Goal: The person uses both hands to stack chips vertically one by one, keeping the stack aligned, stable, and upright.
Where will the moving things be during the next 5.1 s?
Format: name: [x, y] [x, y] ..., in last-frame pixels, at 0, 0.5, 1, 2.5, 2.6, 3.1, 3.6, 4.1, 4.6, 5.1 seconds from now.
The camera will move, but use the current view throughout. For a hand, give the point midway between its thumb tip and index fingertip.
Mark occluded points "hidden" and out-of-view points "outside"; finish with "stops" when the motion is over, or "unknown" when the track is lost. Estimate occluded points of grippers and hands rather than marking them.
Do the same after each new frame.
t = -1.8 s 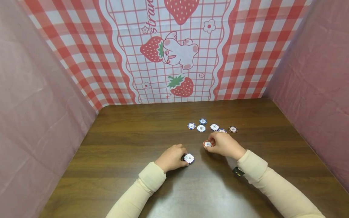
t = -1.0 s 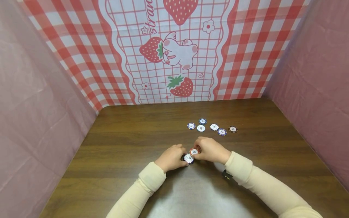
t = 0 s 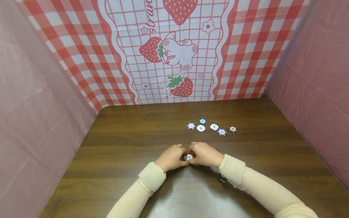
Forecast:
dark brown poker chip: [233, 129] [233, 129] [233, 129] [233, 129] [233, 129] [232, 129] [232, 129] [230, 130] [222, 133] [213, 138]
right hand: [192, 158] [192, 159] [197, 151] [235, 131] [235, 132] [236, 131] [236, 132] [233, 131] [224, 132] [216, 138]

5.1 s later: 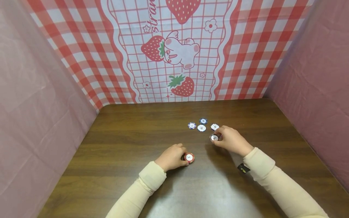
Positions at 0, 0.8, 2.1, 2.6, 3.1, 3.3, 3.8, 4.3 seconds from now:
dark brown poker chip: [214, 138] [201, 148] [192, 155] [190, 156] stops
right hand: [217, 138] [204, 148] [195, 155] [193, 156] [193, 158] [192, 158] [192, 156] [203, 143]

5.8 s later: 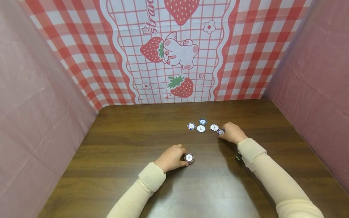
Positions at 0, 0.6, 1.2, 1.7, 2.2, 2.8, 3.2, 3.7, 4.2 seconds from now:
purple poker chip: [221, 132] [221, 132] [221, 134] [215, 135] [205, 142] [195, 152] [192, 156] [190, 157] [189, 157]
right hand: [224, 135] [225, 135] [225, 136] [219, 136] [209, 143] [200, 153] [197, 157] stops

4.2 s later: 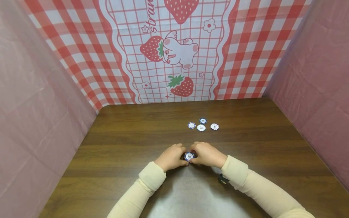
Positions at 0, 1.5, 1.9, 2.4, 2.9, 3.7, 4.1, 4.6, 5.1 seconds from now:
white poker chip marked 5: [214, 127] [214, 127] [214, 127] [214, 126] [214, 126] [215, 127] [213, 128] [207, 133] [199, 144]
right hand: [194, 157] [208, 133] [214, 128] [216, 128] [217, 129] [220, 129] [217, 130] [210, 134] [203, 145]

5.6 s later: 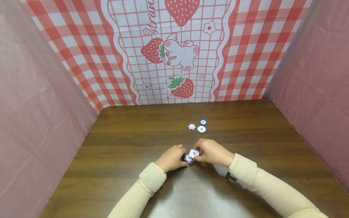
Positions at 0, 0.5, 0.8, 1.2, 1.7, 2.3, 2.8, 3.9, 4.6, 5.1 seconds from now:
right hand: [198, 154] [195, 158] [195, 159] [194, 158] [194, 156] [200, 138] [203, 131] [205, 132] [207, 132] [207, 135]

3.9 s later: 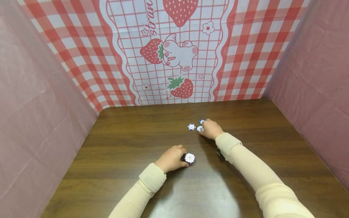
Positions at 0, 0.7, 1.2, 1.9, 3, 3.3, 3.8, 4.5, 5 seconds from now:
white poker chip marked 10: [201, 129] [202, 130] [203, 132] [197, 145] [191, 158] stops
right hand: [205, 132] [207, 132] [207, 135] [201, 145] [195, 159] [194, 158] [194, 158] [201, 135] [205, 126]

